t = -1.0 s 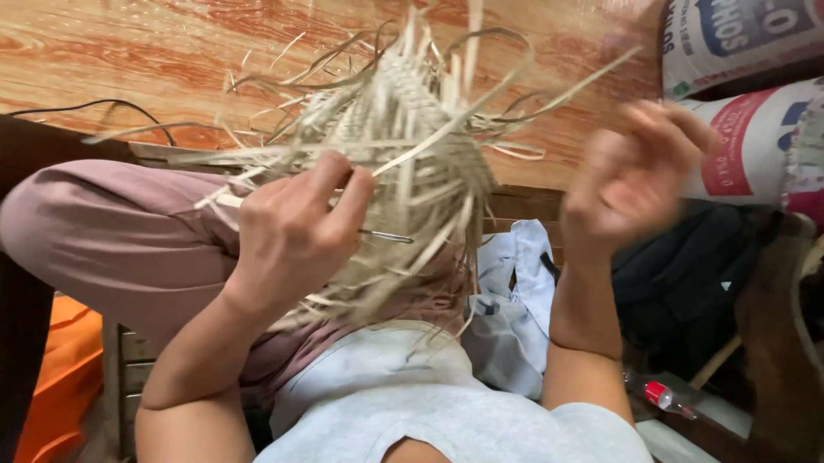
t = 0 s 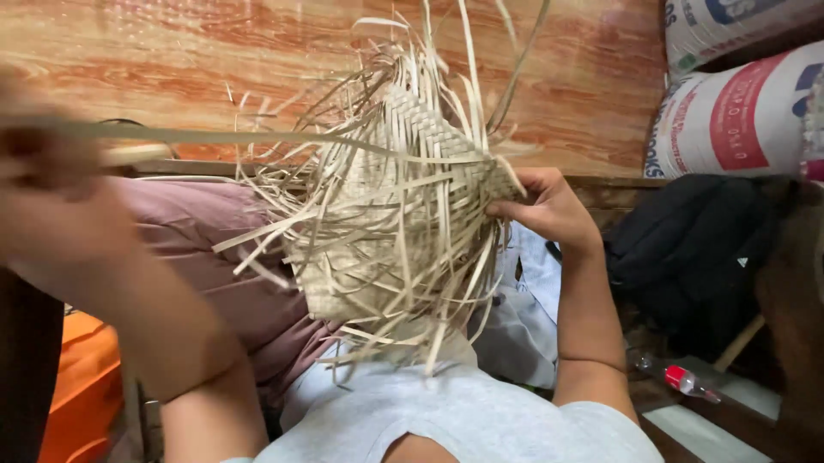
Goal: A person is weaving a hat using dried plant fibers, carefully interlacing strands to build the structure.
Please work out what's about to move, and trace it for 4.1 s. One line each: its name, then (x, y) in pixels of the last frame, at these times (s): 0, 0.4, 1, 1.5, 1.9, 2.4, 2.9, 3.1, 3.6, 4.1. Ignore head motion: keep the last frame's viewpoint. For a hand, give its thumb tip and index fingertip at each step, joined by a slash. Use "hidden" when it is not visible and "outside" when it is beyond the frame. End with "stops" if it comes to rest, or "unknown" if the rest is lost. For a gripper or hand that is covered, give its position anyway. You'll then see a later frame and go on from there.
partly woven straw hat: (393, 212) (388, 213) (373, 209) (366, 207) (338, 241) (371, 209) (370, 202) (374, 204) (380, 212) (383, 210)
thin metal weaving tool: hidden hidden (371, 150) (374, 148) (377, 147) (412, 114) hidden hidden hidden (443, 173)
left hand: outside/(19, 97) (381, 204)/(375, 214) (383, 184)/(363, 178) (104, 277)/(97, 281) (400, 169)/(390, 154) (382, 126)/(388, 130) (411, 168)/(434, 156) (400, 184)/(421, 182) (395, 187)/(426, 176) (388, 185)/(420, 181)
right hand: (494, 215)/(484, 193) (472, 175)/(471, 128) (443, 149)/(451, 135) (453, 152)/(450, 130) (377, 189)/(360, 93) outside (445, 139)/(449, 137) (441, 170)/(451, 169) (479, 186)/(476, 168) (467, 177)/(476, 164)

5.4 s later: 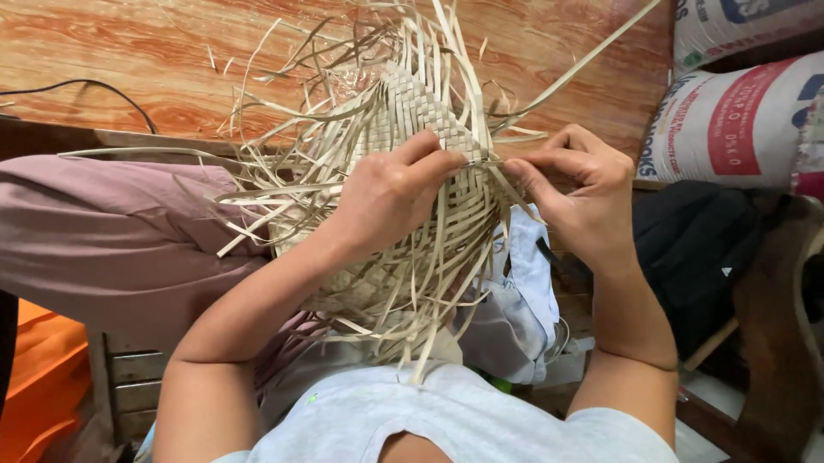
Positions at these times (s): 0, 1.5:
left hand: (448, 160)/(461, 166) (425, 172)/(461, 164)

